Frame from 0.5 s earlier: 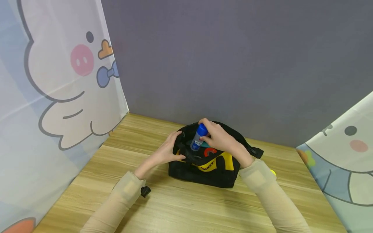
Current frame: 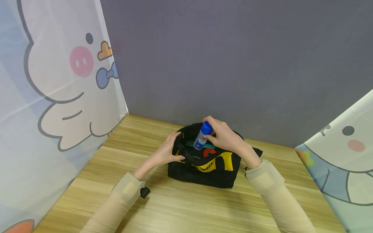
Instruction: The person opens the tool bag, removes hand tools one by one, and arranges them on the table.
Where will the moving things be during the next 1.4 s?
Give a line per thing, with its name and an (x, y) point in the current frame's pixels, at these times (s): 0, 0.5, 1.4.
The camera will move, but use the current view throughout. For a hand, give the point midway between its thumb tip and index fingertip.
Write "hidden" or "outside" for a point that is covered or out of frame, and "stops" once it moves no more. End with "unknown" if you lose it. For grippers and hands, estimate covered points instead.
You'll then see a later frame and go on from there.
clear glue bottle with blue cap: (203, 136) (210, 135) (232, 143)
right hand: (203, 131) (211, 130) (235, 139)

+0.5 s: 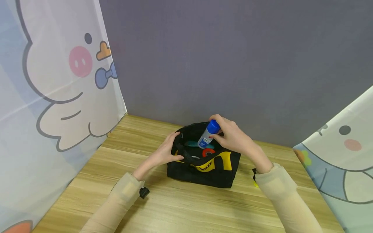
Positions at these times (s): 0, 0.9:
clear glue bottle with blue cap: (209, 135) (230, 143)
right hand: (210, 130) (234, 138)

